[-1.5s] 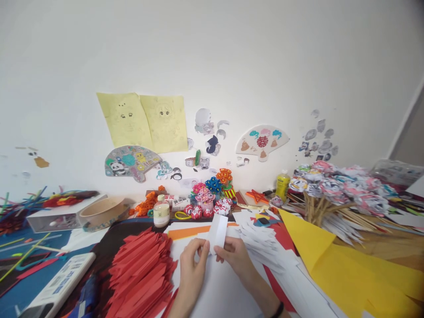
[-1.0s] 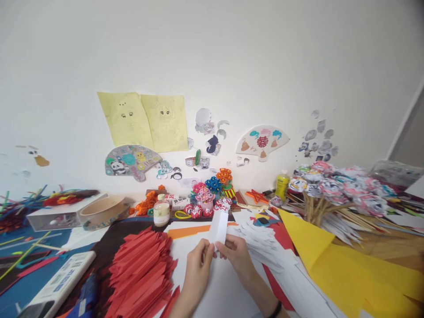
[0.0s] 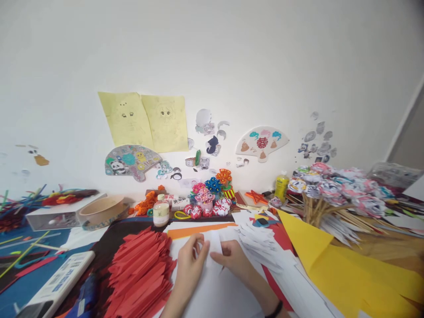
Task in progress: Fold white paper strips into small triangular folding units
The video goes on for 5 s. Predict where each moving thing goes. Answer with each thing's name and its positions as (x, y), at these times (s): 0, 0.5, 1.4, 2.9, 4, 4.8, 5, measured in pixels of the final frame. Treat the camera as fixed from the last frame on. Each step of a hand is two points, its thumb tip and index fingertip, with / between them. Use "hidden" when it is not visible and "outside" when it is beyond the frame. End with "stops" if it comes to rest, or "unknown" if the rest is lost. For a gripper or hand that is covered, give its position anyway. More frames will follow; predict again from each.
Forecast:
white paper strip: (214, 246) (212, 251) (214, 252) (215, 256) (217, 261) (213, 238) (216, 232)
right hand: (211, 250)/(219, 259) (211, 249)/(227, 255) (213, 248)/(229, 255) (213, 249)/(228, 255) (213, 249)/(230, 254) (220, 235)/(220, 227) (215, 241)/(214, 245)

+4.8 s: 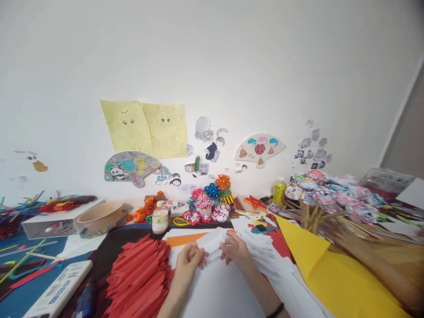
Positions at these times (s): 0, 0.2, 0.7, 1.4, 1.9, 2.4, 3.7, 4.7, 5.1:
left hand: (206, 248)/(202, 254) (212, 252)/(207, 259) (215, 258)/(211, 263) (211, 259)/(215, 261) (209, 253)/(207, 250) (211, 255)/(207, 261) stops
right hand: (219, 244)/(219, 235) (215, 249)/(213, 253) (217, 248)/(218, 257) (218, 251)/(218, 257) (215, 256)/(212, 252) (214, 261)/(212, 259) (213, 259)/(213, 259) stops

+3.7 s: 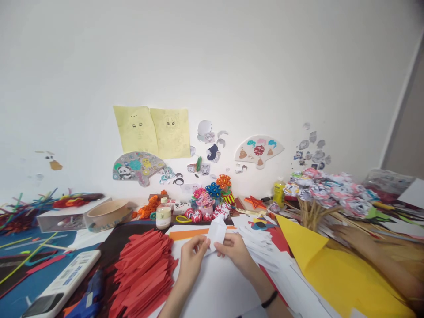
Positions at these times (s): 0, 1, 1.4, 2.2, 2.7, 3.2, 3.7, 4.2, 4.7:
white paper strip: (216, 233) (216, 233) (216, 233) (223, 265) (222, 265) (222, 268) (221, 268) (221, 270) (221, 272)
left hand: (209, 239)/(210, 247) (209, 240)/(210, 251) (210, 240)/(209, 250) (211, 268)/(212, 268) (211, 268)/(211, 270) (210, 267)/(212, 267) (208, 266)/(214, 264) (210, 264)/(216, 267) (211, 266)/(216, 272)
right hand: (214, 244)/(213, 246) (214, 243)/(214, 245) (214, 242)/(214, 247) (230, 260)/(231, 259) (231, 265)/(229, 265) (232, 267)/(228, 265) (232, 267)/(226, 264) (231, 265)/(231, 272) (229, 265)/(226, 271)

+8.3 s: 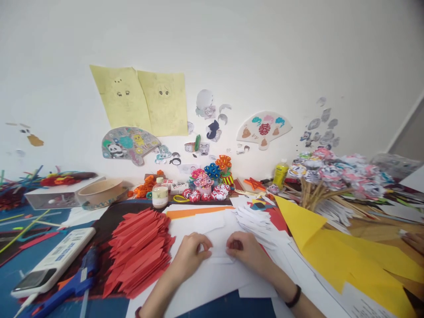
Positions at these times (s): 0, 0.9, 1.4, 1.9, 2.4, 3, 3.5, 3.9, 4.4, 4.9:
left hand: (209, 252)/(212, 250) (214, 253)/(218, 250) (214, 253)/(214, 260) (215, 257)/(211, 263) (215, 260)/(209, 262) (212, 256)/(207, 261) (212, 257)/(206, 262) (213, 251)/(212, 251) (212, 253)/(211, 253) (212, 252)/(213, 255)
right hand: (230, 251)/(228, 251) (230, 248)/(234, 259) (226, 253)/(223, 257) (228, 254)/(226, 261) (229, 255)/(226, 262) (228, 255)/(227, 262) (228, 255)/(229, 263) (227, 256)/(225, 261) (229, 256)/(226, 254) (233, 252)/(230, 255)

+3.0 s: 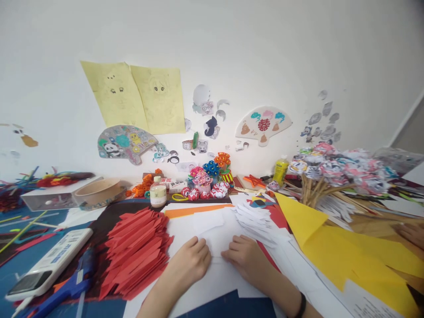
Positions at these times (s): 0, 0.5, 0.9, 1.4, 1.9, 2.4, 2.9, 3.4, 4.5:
left hand: (210, 256)/(206, 261) (210, 257)/(204, 262) (212, 250)/(211, 251) (210, 253)/(210, 253) (210, 252)/(211, 255) (218, 255)/(215, 257) (212, 252)/(210, 259) stops

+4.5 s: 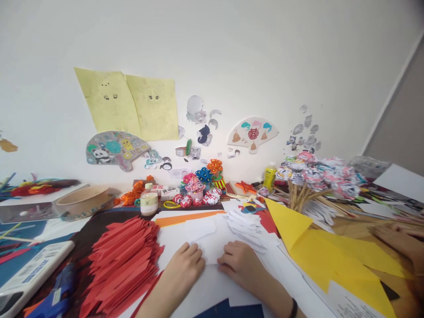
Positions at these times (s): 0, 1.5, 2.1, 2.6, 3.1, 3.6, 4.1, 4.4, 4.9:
white paper strip: (211, 261) (213, 254) (214, 258) (215, 260) (216, 265) (217, 263) (217, 263) (211, 238) (208, 221)
left hand: (206, 263)/(201, 269) (204, 253)/(205, 258) (210, 259)/(212, 262) (210, 262)/(212, 268) (210, 265)/(211, 277) (207, 266)/(211, 276) (208, 266)/(213, 273) (205, 245)/(205, 253) (206, 223)/(208, 231)
right hand: (219, 266)/(222, 267) (220, 258)/(216, 256) (219, 258)/(217, 264) (217, 263)/(217, 266) (217, 266)/(218, 271) (217, 266)/(217, 272) (215, 264)/(215, 271) (214, 241)/(214, 234) (209, 215)/(208, 223)

